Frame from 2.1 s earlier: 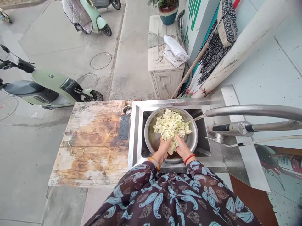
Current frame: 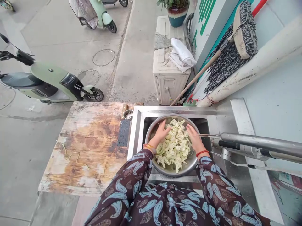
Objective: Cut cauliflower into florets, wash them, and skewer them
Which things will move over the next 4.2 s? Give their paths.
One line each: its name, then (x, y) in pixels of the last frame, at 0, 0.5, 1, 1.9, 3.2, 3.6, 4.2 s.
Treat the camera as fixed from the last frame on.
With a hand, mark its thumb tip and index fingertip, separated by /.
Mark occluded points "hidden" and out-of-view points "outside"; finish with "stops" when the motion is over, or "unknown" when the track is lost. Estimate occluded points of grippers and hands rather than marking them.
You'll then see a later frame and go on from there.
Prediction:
large stainless steel bowl: (173, 145) (173, 145) (173, 144) (175, 144) (128, 173) (129, 168) (129, 164)
pile of cauliflower florets: (174, 146) (173, 148) (173, 146) (175, 146) (136, 170) (136, 164) (137, 161)
sink strainer clogged with green scraps: hidden hidden hidden hidden (176, 144) (176, 144) (171, 139)
left hand: (171, 128)/(167, 120) (167, 134)/(166, 127) (156, 149)/(154, 147) (156, 155)/(156, 147) (109, 200)/(107, 192) (112, 195)/(110, 184) (113, 190)/(110, 180)
right hand: (185, 128)/(184, 123) (183, 145)/(181, 138) (208, 150)/(202, 145) unknown

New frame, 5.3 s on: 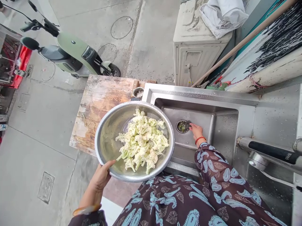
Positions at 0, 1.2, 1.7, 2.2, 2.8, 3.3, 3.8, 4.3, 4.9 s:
large stainless steel bowl: (134, 141) (132, 142) (133, 145) (138, 149) (137, 150) (137, 150) (134, 143) stops
pile of cauliflower florets: (143, 142) (142, 141) (142, 143) (143, 146) (140, 148) (140, 148) (142, 142) stops
sink strainer clogged with green scraps: (183, 126) (206, 123) stops
round perforated metal sink strainer: (139, 93) (139, 93) (139, 93) (139, 93) (139, 93) (144, 92) (181, 126) stops
left hand: (117, 161)/(116, 153) (117, 161)/(116, 153) (118, 163)/(116, 155) (118, 165)/(118, 159) (112, 166)/(117, 159) (113, 165)/(117, 157) (118, 163)/(118, 155) stops
right hand: (191, 122)/(190, 124) (197, 126)/(198, 125) (180, 119)/(180, 119) (174, 118)/(175, 117) (140, 103)/(137, 104) (149, 93)/(144, 92) (183, 132)/(180, 129) (181, 141)/(180, 135) (179, 137)/(178, 128)

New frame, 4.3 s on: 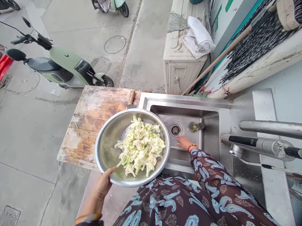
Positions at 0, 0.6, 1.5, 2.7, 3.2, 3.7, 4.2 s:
large stainless steel bowl: (133, 148) (133, 148) (148, 140) (160, 146) (153, 144) (164, 145) (167, 143)
pile of cauliflower florets: (140, 146) (141, 147) (155, 141) (165, 147) (155, 143) (165, 144) (169, 142)
round perforated metal sink strainer: (176, 131) (177, 130) hidden hidden (190, 142) stops
right hand: (177, 144)/(175, 139) (174, 141)/(173, 133) (185, 132)/(184, 124) (164, 138)/(173, 126) (157, 140)/(168, 126) (164, 137)/(177, 125) (168, 135)/(179, 124)

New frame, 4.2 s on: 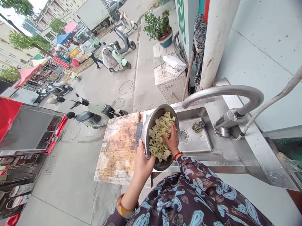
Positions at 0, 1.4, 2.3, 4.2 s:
large stainless steel bowl: (160, 137) (160, 137) (153, 150) (158, 150)
pile of cauliflower florets: (161, 137) (163, 136) (159, 148) (162, 148)
left hand: (152, 155)/(144, 137) (154, 155)/(143, 139) (142, 171)/(142, 166) (147, 167)/(146, 159)
right hand: (163, 134)/(171, 124) (164, 133)/(171, 124) (174, 128)/(171, 127) (157, 138)/(158, 129)

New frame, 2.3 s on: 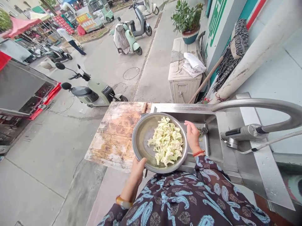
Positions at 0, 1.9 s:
left hand: (147, 160)/(146, 156) (154, 157)/(153, 150)
right hand: (187, 126)/(182, 124) (164, 131)/(167, 123)

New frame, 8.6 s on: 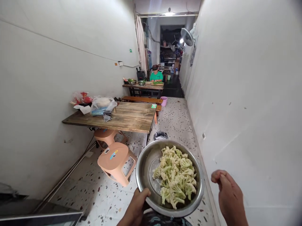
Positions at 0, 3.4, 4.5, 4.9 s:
large stainless steel bowl: (170, 178) (143, 88) (135, 99) (134, 101)
pile of cauliflower florets: (175, 176) (143, 88) (134, 99) (133, 100)
left hand: (150, 193)/(148, 190) (151, 95)/(150, 98) (143, 102)/(144, 104) (141, 102)/(141, 104)
right hand: (217, 173)/(214, 181) (148, 86)/(149, 90) (133, 97)/(132, 99) (125, 98)/(125, 100)

